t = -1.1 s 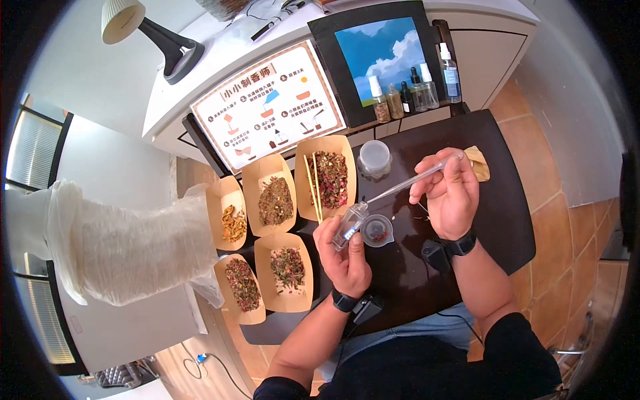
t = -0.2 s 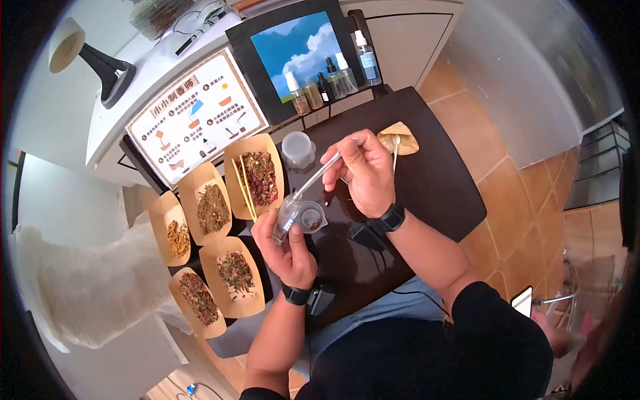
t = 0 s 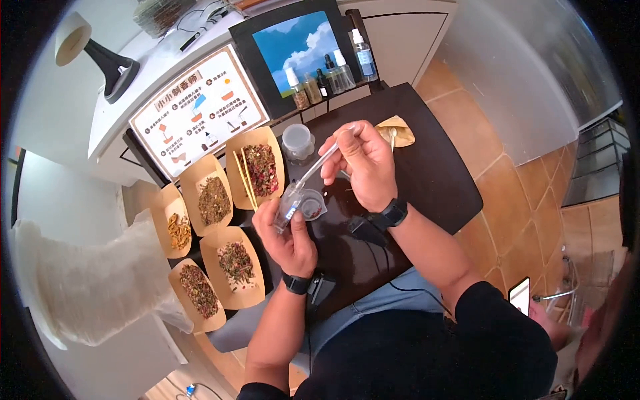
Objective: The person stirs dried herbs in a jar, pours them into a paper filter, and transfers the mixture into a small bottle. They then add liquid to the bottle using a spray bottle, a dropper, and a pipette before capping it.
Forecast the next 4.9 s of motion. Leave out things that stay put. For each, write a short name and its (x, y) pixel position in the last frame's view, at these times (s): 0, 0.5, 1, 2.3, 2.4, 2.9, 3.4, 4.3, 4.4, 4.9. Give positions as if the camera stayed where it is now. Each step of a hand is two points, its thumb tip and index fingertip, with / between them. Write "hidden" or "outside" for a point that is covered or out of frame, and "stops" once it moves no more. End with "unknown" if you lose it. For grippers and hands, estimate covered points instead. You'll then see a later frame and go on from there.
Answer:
small clear glass bottle: (288, 207) (308, 221) (348, 232) (350, 143) stops
clear plastic pipette: (325, 157) (349, 178) (387, 203) (355, 117) (358, 119) (358, 124) (358, 124) (387, 102) (421, 99) (396, 167)
left hand: (297, 212)/(277, 199) (311, 229)/(291, 210) (336, 240)/(346, 216) (336, 228)/(341, 226) (330, 227)/(337, 227) (298, 225)/(311, 231) (294, 228)/(279, 217) (307, 224)/(282, 202) stops
right hand: (347, 132)/(339, 140) (334, 181)/(329, 184) (356, 236)/(355, 218) (347, 149)/(348, 126) (348, 151)/(350, 126) (440, 215)/(448, 199) (430, 196)/(435, 179) (371, 104)/(376, 100) (404, 102)/(407, 98) (405, 161)/(394, 152)

